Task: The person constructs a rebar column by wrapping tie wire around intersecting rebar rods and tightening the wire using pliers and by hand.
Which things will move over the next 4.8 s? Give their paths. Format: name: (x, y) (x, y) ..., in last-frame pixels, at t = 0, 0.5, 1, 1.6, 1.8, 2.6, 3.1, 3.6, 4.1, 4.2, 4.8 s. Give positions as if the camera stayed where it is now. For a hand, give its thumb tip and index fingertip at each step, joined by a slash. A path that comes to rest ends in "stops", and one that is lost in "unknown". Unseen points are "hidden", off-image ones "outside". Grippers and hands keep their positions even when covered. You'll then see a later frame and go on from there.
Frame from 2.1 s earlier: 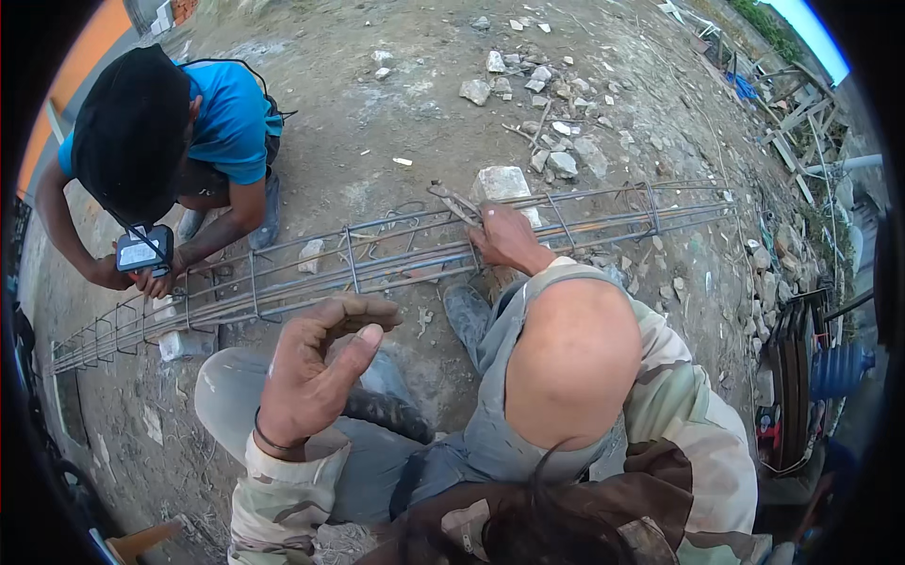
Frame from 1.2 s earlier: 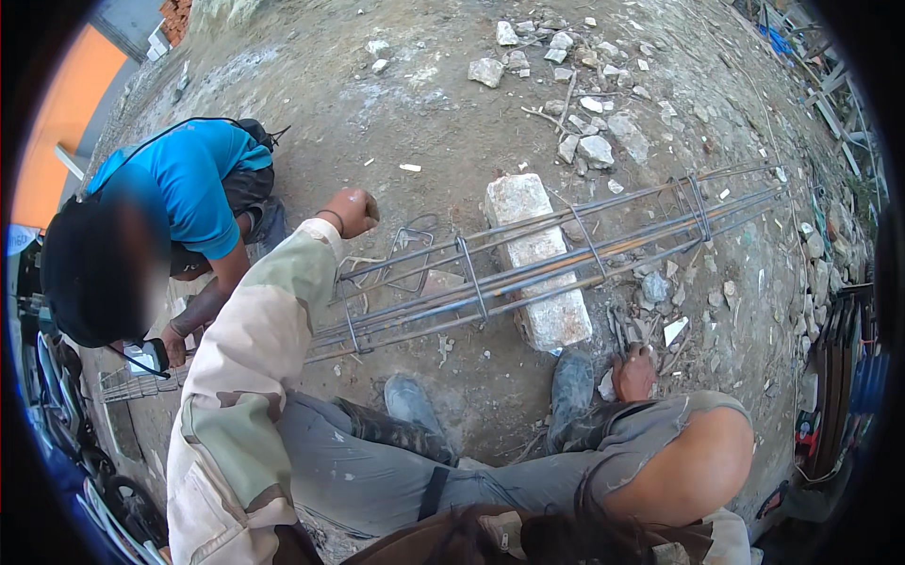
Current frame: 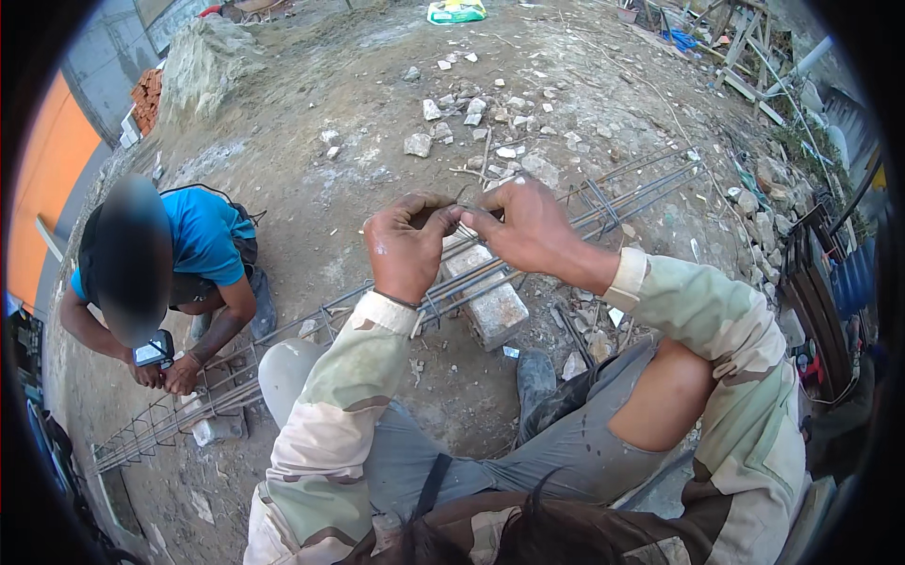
piece of thin tie wire: (458, 209) (434, 258) (392, 250) (428, 262) (445, 273) (454, 306) (459, 355) (538, 310) stops
left hand: (453, 211)/(448, 207) (413, 213)/(429, 217) (385, 227)/(398, 249) (424, 261)/(426, 285) (443, 275)/(445, 289) (460, 332)/(453, 331) (474, 357)/(471, 369) (531, 297)/(541, 296) (548, 301)/(541, 295) (548, 297)/(540, 293) (527, 296)/(521, 291)
right hand: (464, 226)/(494, 232) (466, 306)/(482, 308) (474, 302)/(470, 292) (457, 233)/(469, 235) (484, 237)/(487, 237) (493, 315)/(492, 318) (490, 344)/(481, 339) (543, 302)/(535, 304) (546, 311)/(543, 319) (540, 314)/(538, 325) (550, 320)/(551, 313)

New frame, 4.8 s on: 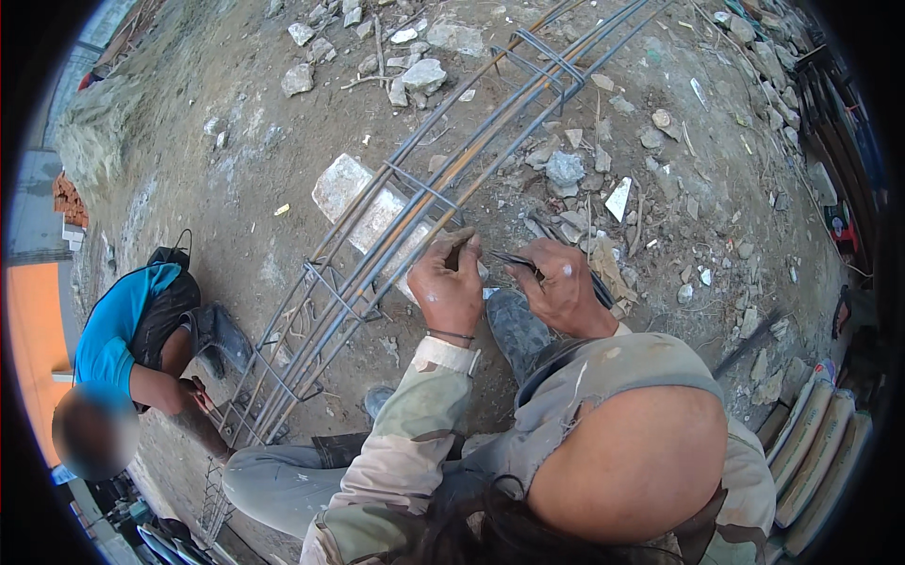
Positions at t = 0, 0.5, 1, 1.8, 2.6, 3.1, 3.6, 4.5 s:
piece of thin tie wire: (505, 258) (504, 229) (493, 230) (483, 228) (451, 215) (457, 222) (463, 220) (461, 198)
left hand: (474, 240)/(466, 231) (403, 260)/(385, 242) (444, 233)/(431, 205) (449, 223)/(434, 203) (456, 221)/(445, 209) (443, 213)/(440, 207) (450, 216)/(444, 209) (456, 224)/(451, 201)
right hand: (517, 269)/(515, 257) (495, 243)/(505, 244) (482, 241)/(487, 232) (480, 238)/(473, 216) (449, 216)/(446, 199) (467, 212)/(456, 210) (469, 208)/(465, 189) (469, 180)/(487, 172)

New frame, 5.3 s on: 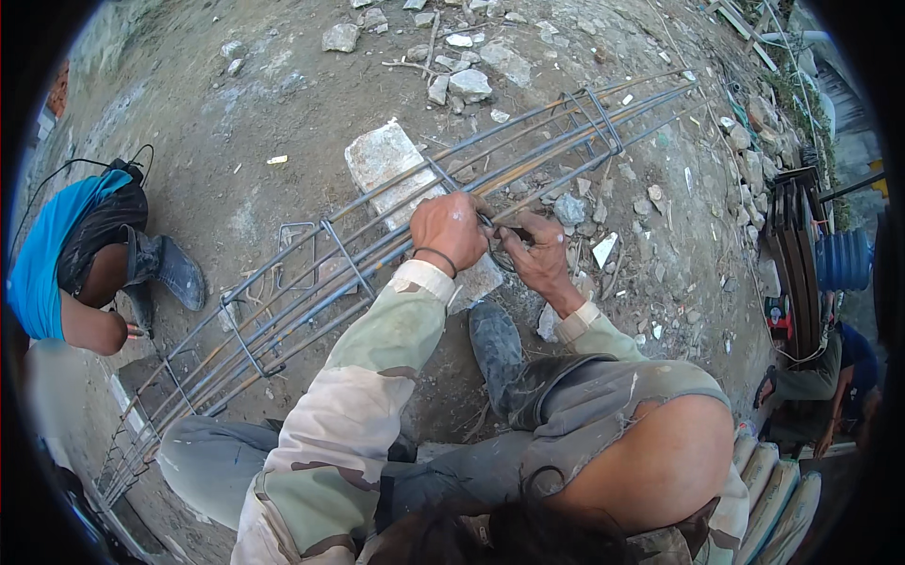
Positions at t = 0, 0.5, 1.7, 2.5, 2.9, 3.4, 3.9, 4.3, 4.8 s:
metal pliers: (562, 310) (562, 310) (562, 310) (562, 310) (562, 310) (562, 310) (562, 310) (554, 280) (557, 273)
piece of thin tie wire: (496, 230) (488, 228) (493, 209) (513, 220) (499, 226) (495, 230) (527, 224) (513, 226) (513, 226)
right hand: (505, 232)/(501, 224) (508, 245)/(506, 233) (546, 228)/(524, 201) (522, 233)/(525, 228) (515, 249)/(512, 226) (512, 246)/(508, 233) (551, 242)/(555, 238) (554, 301)/(571, 296) (560, 295)/(571, 296)

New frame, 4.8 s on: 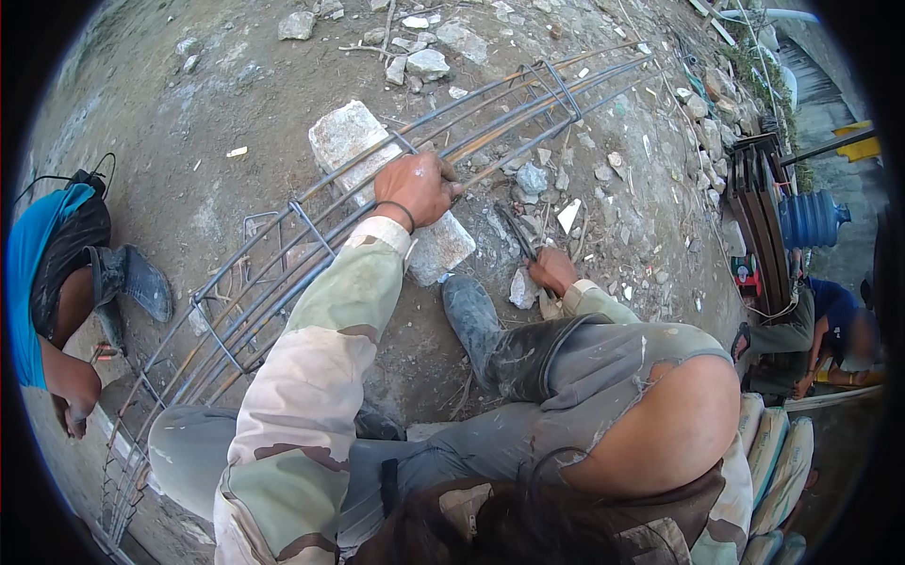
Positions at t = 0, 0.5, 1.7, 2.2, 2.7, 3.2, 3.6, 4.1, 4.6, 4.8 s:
metal pliers: (522, 240) (499, 238) (486, 230) (506, 188) (533, 222) (502, 255) (530, 243) (530, 233) (508, 242) (494, 235)
left hand: (453, 189)/(446, 182) (456, 190)/(447, 182) (457, 189)/(448, 182) (452, 194)/(449, 187) (451, 195)/(447, 187) (444, 182)/(437, 166) (452, 232)/(402, 128) (464, 227)/(413, 120) stops
right hand: (525, 264)/(537, 264) (556, 267)/(546, 230) (557, 235)/(565, 220) (557, 200)/(558, 188) (538, 261)/(548, 272) (543, 275)/(556, 247) (540, 276)/(564, 249) (546, 266)/(555, 276) (577, 242)/(580, 204) (572, 232)/(584, 212)

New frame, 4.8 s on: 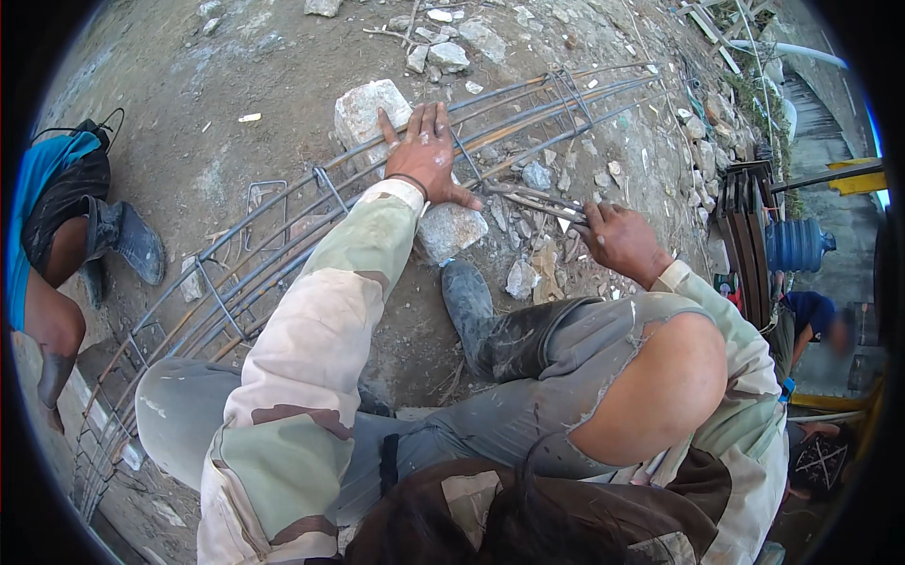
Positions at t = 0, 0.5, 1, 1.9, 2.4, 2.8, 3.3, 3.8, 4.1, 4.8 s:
metal pliers: (542, 203) (546, 226) (525, 215) (586, 262) (561, 194) (549, 204) (548, 208) (550, 227) (560, 213) (517, 229)
piece of thin tie wire: hidden hidden hidden hidden (522, 189) (512, 202) (512, 201) (519, 190) (533, 190) (502, 224)
left hand: (472, 212)/(438, 103) (477, 211)/(440, 105) (475, 210)/(437, 105) (572, 269)/(564, 268) (496, 217)/(520, 217) (524, 206)/(531, 202) (525, 206)/(537, 207) (507, 172)/(527, 178) (508, 170)/(522, 182) (527, 230)/(490, 220)
right hand: (579, 228)/(592, 210) (565, 229)/(579, 266) (575, 233)/(580, 218) (539, 282)/(545, 284) (578, 238)/(593, 240) (580, 237)/(597, 234) (573, 237)/(596, 237) (561, 270)/(579, 263) (583, 236)/(593, 215) (538, 268)/(547, 241)

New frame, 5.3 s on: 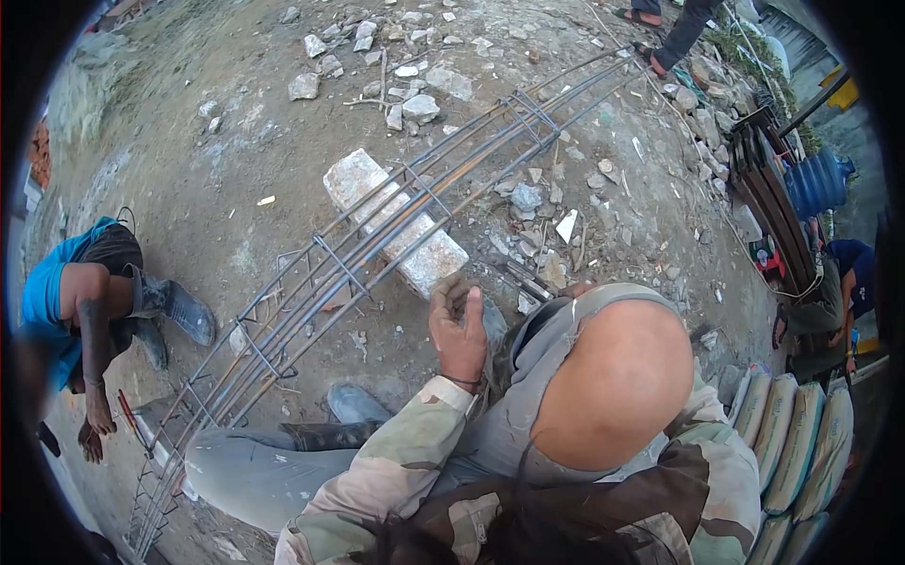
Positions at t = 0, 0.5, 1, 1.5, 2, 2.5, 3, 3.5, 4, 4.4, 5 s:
metal pliers: (526, 281) (483, 279) (469, 263) (481, 245) (471, 273) (486, 276) (504, 262) (518, 281) (602, 261) hidden hidden
piece of thin tie wire: (460, 285) (421, 311) (392, 311) (383, 177) (395, 170) (397, 170) (396, 169) (401, 171) (379, 239) (492, 322) (508, 348)
left hand: (478, 292)/(462, 271) (423, 308)/(429, 307) (391, 308)/(398, 301) (407, 188)/(398, 176) (411, 182)/(406, 168) (412, 181)/(405, 167) (410, 180)/(405, 165) (416, 180)/(411, 164) (391, 242)/(392, 234) (480, 337)/(474, 330) (495, 366)/(496, 358)
right hand: (551, 315)/(553, 323) (503, 305)/(511, 307) (498, 279)/(507, 301) (507, 264)/(520, 284) (503, 297)/(507, 279) (510, 304)/(515, 285) (521, 295)/(529, 278) (530, 306)/(537, 297) (596, 266)/(598, 261) (493, 314)/(505, 313) (506, 326)/(516, 326)

